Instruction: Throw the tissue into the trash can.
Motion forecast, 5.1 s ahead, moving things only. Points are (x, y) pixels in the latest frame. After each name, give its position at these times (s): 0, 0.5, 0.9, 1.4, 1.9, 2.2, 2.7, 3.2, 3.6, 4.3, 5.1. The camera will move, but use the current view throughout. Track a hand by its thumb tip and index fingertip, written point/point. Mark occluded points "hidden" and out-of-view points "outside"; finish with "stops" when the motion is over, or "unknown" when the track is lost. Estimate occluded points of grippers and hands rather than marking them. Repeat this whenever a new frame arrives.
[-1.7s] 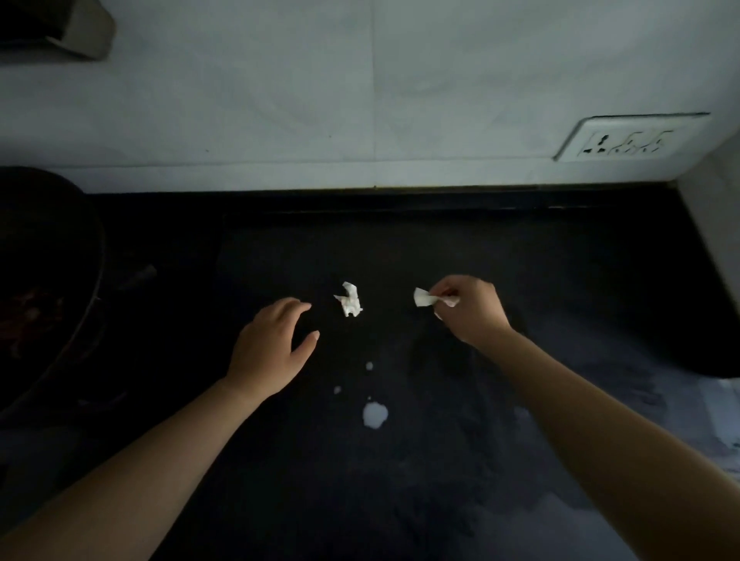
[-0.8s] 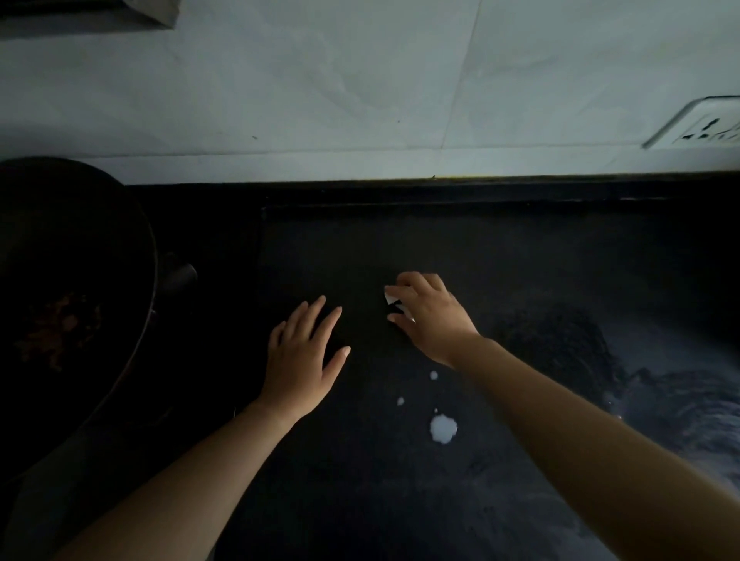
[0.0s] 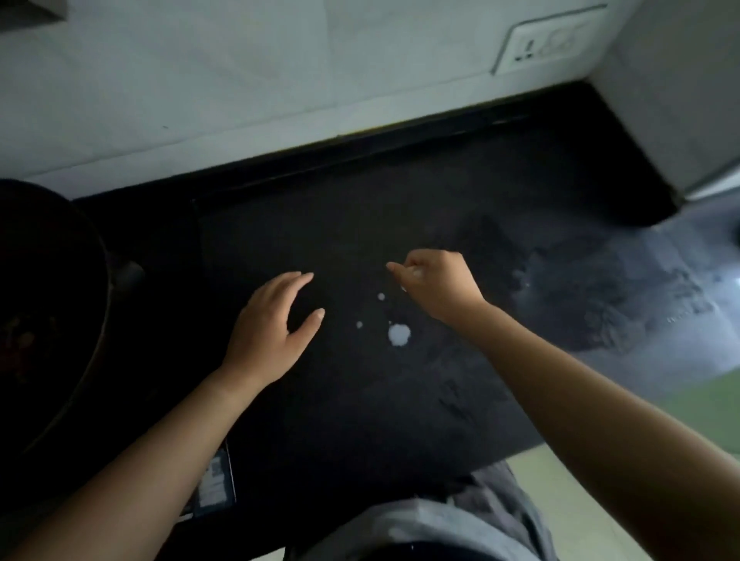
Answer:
crumpled white tissue: (481, 374) (635, 504) outside outside outside outside hidden outside outside outside outside
left hand: (322, 309)/(311, 273) (546, 500)/(531, 441) outside outside outside outside unknown
right hand: (390, 263)/(409, 285) (618, 492)/(627, 508) outside outside unknown

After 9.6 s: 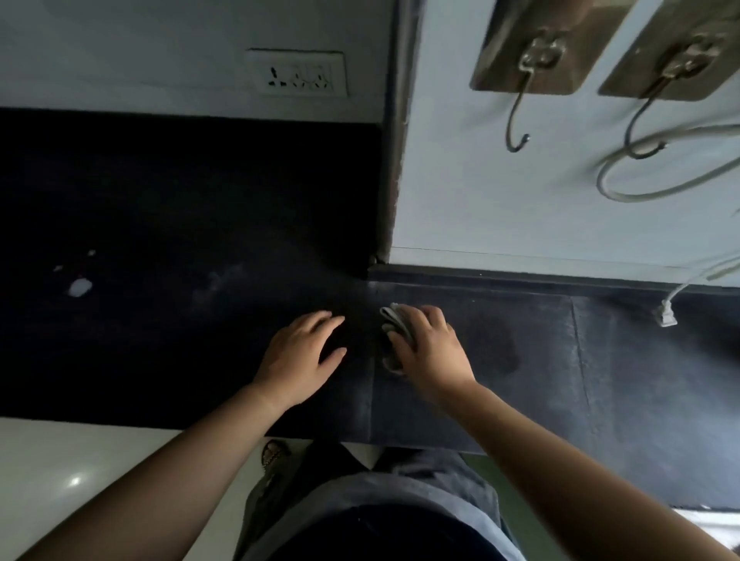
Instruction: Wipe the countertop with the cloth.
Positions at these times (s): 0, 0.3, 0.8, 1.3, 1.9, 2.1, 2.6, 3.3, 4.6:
folded gray cloth: (398, 332) (264, 335) (271, 308) (286, 280) (266, 262) (207, 280) (217, 287) (162, 326) (136, 232)
left hand: (344, 346)/(342, 314) (214, 365)/(216, 339) (136, 357)/(142, 318) (135, 353)/(144, 320) (136, 351)/(146, 322) (136, 350)/(144, 322) (137, 351)/(145, 322) (79, 343)/(90, 311) (4, 293)/(26, 270)
right hand: (392, 332)/(398, 301) (243, 339)/(255, 305) (237, 315)/(261, 291) (255, 283)/(276, 262) (240, 261)/(259, 244) (183, 295)/(195, 268) (194, 303)/(204, 274) (127, 347)/(140, 317) (95, 228)/(119, 216)

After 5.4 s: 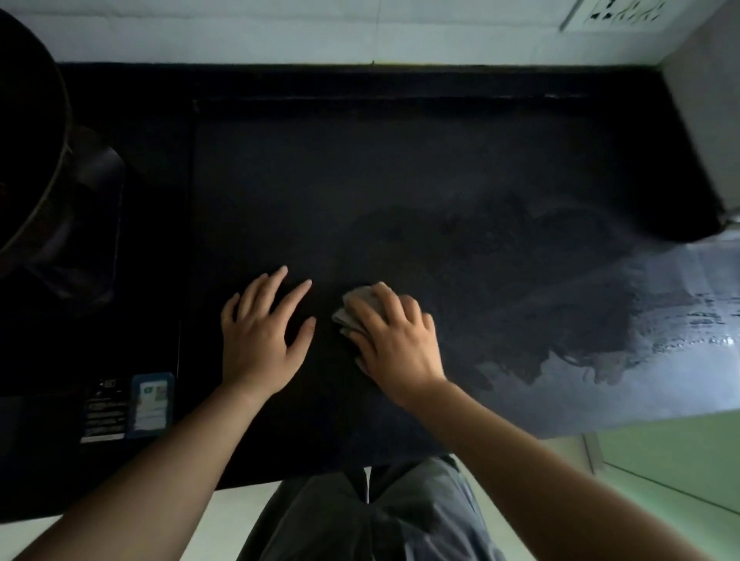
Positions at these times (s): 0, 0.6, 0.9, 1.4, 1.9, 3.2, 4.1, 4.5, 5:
folded gray cloth: (362, 311) (352, 264) (357, 320) (373, 294) (315, 251) (498, 326) (571, 302) (577, 298) (592, 399)
left hand: (309, 319)/(305, 284) (274, 346)/(266, 302) (273, 345)/(267, 304) (273, 344)/(267, 303) (273, 344)/(266, 302) (396, 403)/(358, 375) (479, 312)/(457, 277) (468, 318)/(461, 274) (492, 349)/(493, 309)
right hand: (353, 334)/(354, 295) (345, 282)/(347, 251) (345, 338)/(350, 310) (359, 309)/(368, 284) (308, 270)/(315, 241) (503, 346)/(490, 316) (562, 318)/(570, 295) (564, 304)/(581, 283) (603, 390)/(606, 368)

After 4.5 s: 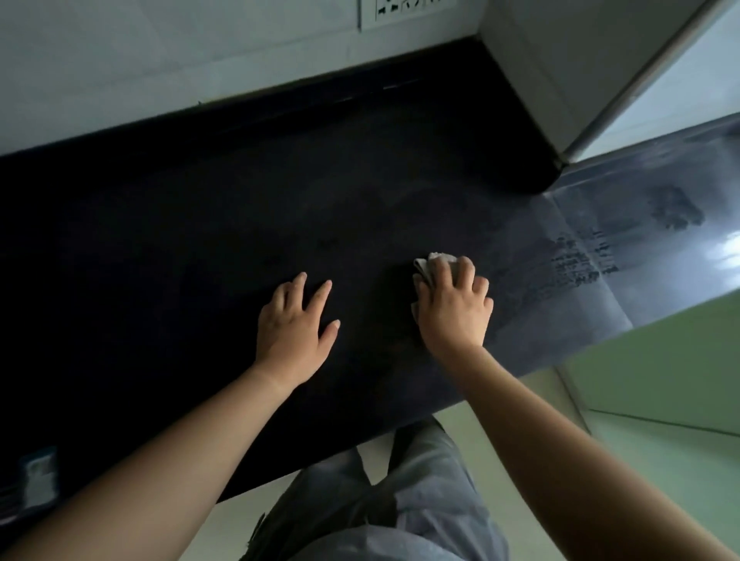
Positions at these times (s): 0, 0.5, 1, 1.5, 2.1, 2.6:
folded gray cloth: (435, 274) (440, 369) outside outside outside outside
left hand: (336, 320)/(324, 279) (345, 346)/(347, 306) (594, 535)/(567, 475) outside outside outside/(737, 248)
right hand: (422, 283)/(437, 258) (441, 360)/(451, 337) outside outside outside outside

